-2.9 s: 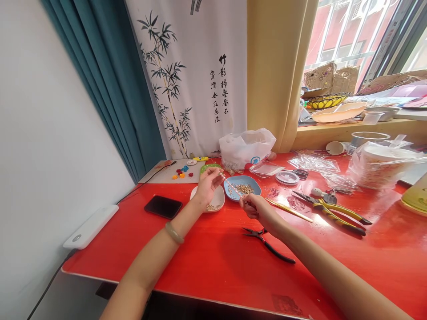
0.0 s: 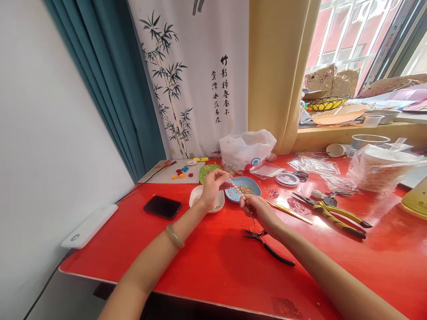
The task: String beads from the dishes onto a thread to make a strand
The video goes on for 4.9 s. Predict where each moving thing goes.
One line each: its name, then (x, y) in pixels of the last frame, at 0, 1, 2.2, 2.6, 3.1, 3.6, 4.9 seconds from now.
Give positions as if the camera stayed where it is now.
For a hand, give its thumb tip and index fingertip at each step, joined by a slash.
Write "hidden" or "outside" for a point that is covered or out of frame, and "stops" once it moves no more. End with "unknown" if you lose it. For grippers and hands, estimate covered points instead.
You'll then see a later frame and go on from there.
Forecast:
white and gold bead strand: (242, 196) (245, 197) (252, 219) (256, 221) (258, 221) (259, 221) (255, 231)
left hand: (229, 174)/(227, 177) (233, 177)/(231, 179) (237, 179)/(234, 182) (239, 180)/(235, 183) (240, 181)/(236, 184) (240, 182)/(237, 184) (242, 185)/(239, 187)

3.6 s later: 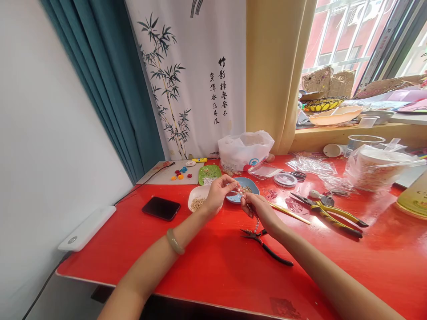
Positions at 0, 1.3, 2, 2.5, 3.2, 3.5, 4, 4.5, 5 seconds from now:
white and gold bead strand: (257, 221) (253, 231) (255, 231) (254, 231) (250, 216) (241, 222) (245, 221) (248, 221) (249, 221)
left hand: (238, 182)/(235, 185) (240, 185)/(238, 188) (240, 186)/(238, 189) (240, 188)/(239, 191) (240, 190)/(240, 190) (239, 190)/(239, 191) (209, 167)/(210, 168) (209, 182)/(211, 180) (210, 170)/(210, 170)
right hand: (246, 198)/(246, 206) (244, 194)/(240, 203) (248, 199)/(248, 205) (244, 195)/(255, 207) (245, 190)/(237, 196) (238, 196)/(236, 199) (242, 192)/(243, 197) stops

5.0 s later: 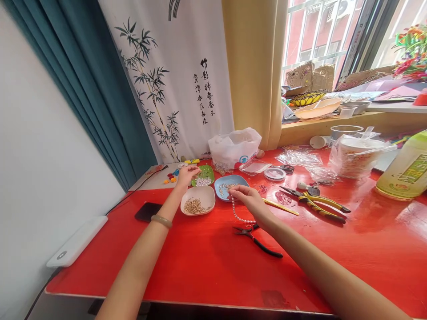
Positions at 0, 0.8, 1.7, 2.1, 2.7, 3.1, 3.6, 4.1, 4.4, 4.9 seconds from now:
white and gold bead strand: (238, 217) (237, 219) (237, 220) (237, 219) (233, 218) (229, 191) (229, 192) (229, 192) (228, 194) (225, 192)
left hand: (200, 170)/(200, 170) (221, 190)/(220, 187) (222, 191)/(219, 187) (222, 193)/(219, 187) (222, 192)/(220, 188) (221, 191)/(220, 188) (223, 192)/(221, 190) (224, 193)/(222, 190) (226, 196)/(224, 193) (222, 191)/(223, 191)
right hand: (230, 190)/(230, 195) (231, 198)/(231, 204) (231, 199)/(231, 204) (232, 200)/(232, 206) (228, 196)/(228, 202) (230, 192)/(231, 197) (231, 194)/(232, 199) (232, 196)/(231, 200) (229, 196)/(229, 201) (227, 193)/(226, 199)

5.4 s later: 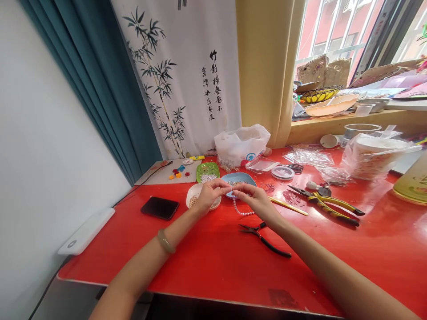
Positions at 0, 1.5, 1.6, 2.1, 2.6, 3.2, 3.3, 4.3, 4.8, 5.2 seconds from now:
white and gold bead strand: (238, 212) (243, 215) (243, 215) (243, 215) (244, 214) (239, 220) (239, 220) (238, 223) stops
left hand: (231, 189)/(230, 191) (205, 195)/(205, 194) (206, 196)/(205, 195) (205, 195)/(204, 195) (225, 196)/(221, 194) (221, 196)/(220, 192) stops
right hand: (235, 192)/(231, 193) (233, 195)/(236, 199) (233, 195)/(235, 200) (233, 196)/(236, 202) (234, 196)/(236, 202) (231, 205)/(231, 209) stops

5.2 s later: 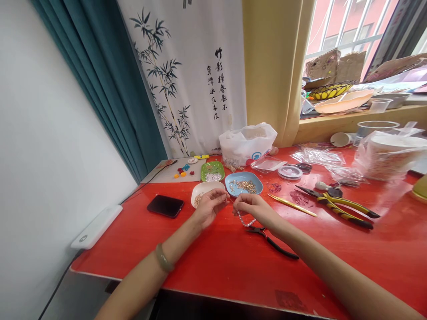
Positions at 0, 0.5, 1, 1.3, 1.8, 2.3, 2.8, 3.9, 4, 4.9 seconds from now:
white and gold bead strand: (243, 223) (243, 219) (257, 207) (260, 207) (261, 207) (261, 208) (249, 216) (240, 225) stops
left hand: (226, 196)/(225, 194) (229, 197)/(227, 194) (230, 183)/(231, 183) (235, 185)/(237, 185) (236, 187)/(237, 187) (233, 180)/(234, 180) (231, 190)/(229, 189) (224, 195)/(225, 194) stops
right hand: (236, 205)/(236, 210) (234, 201)/(237, 207) (251, 181)/(251, 186) (253, 180)/(254, 185) (254, 180)/(254, 185) (254, 181)/(255, 185) (239, 195)/(241, 200) (230, 206)/(233, 213) stops

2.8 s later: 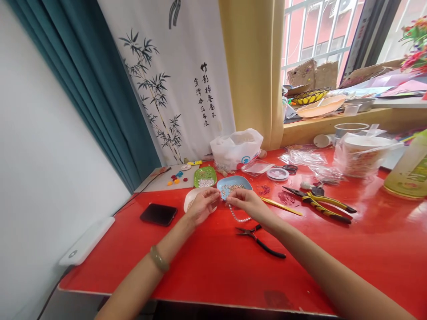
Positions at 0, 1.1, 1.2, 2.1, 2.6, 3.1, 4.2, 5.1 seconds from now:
white and gold bead strand: (236, 219) (227, 228) (227, 228) (228, 229) (228, 230) (228, 231) (228, 229) (228, 226)
left hand: (219, 195)/(218, 194) (213, 200)/(214, 199) (214, 200)/(214, 199) (214, 201)/(215, 199) (216, 202)/(215, 200) (216, 204)/(216, 201) (191, 175)/(192, 175) unknown
right hand: (226, 199)/(229, 204) (217, 211)/(221, 217) (217, 211)/(222, 218) (218, 211)/(222, 217) (218, 212)/(222, 218) (219, 211)/(223, 216) (221, 206)/(225, 211) (223, 201)/(229, 209)

